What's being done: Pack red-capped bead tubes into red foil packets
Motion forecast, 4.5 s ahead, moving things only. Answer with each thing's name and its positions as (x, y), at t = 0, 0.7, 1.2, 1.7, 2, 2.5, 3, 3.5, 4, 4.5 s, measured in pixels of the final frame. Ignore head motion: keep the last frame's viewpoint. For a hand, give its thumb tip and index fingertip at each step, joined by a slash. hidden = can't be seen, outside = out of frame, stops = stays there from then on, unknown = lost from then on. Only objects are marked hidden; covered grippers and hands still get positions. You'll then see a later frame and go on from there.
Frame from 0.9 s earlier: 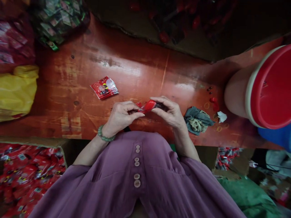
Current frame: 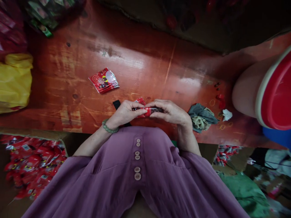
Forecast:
red-capped bead tube: (153, 111) (149, 101) (142, 101) (140, 97) (138, 94) (137, 94) (138, 97) (121, 110) hidden hidden
red foil packet with barcode: (143, 108) (136, 98) (129, 93) (129, 87) (125, 86) (126, 87) (135, 95) (122, 110) hidden hidden
left hand: (147, 111)/(148, 113) (138, 105)/(141, 102) (138, 96)/(136, 99) (136, 92)/(137, 96) (134, 89)/(135, 90) (131, 91)/(133, 91) (141, 100)/(142, 103) (128, 118)/(131, 111) (49, 145)/(33, 142) (125, 181)/(127, 168)
right hand: (149, 116)/(144, 109) (145, 104)/(145, 98) (144, 105)/(141, 98) (141, 100)/(139, 89) (138, 98)/(136, 86) (136, 101)/(136, 90) (138, 106)/(145, 98) (127, 124)/(132, 112) (137, 112)/(136, 100) (137, 104)/(136, 103)

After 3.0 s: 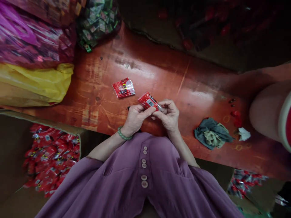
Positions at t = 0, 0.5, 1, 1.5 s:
red-capped bead tube: (153, 105) (136, 115) hidden hidden
red foil packet with barcode: (149, 103) (135, 116) hidden hidden
left hand: (155, 108)/(155, 110) (142, 122)/(144, 116) (70, 138)/(58, 133) (133, 184)/(135, 172)
right hand: (153, 113)/(159, 106) (141, 128)/(146, 118) (149, 118)/(148, 108) (149, 111)/(148, 110)

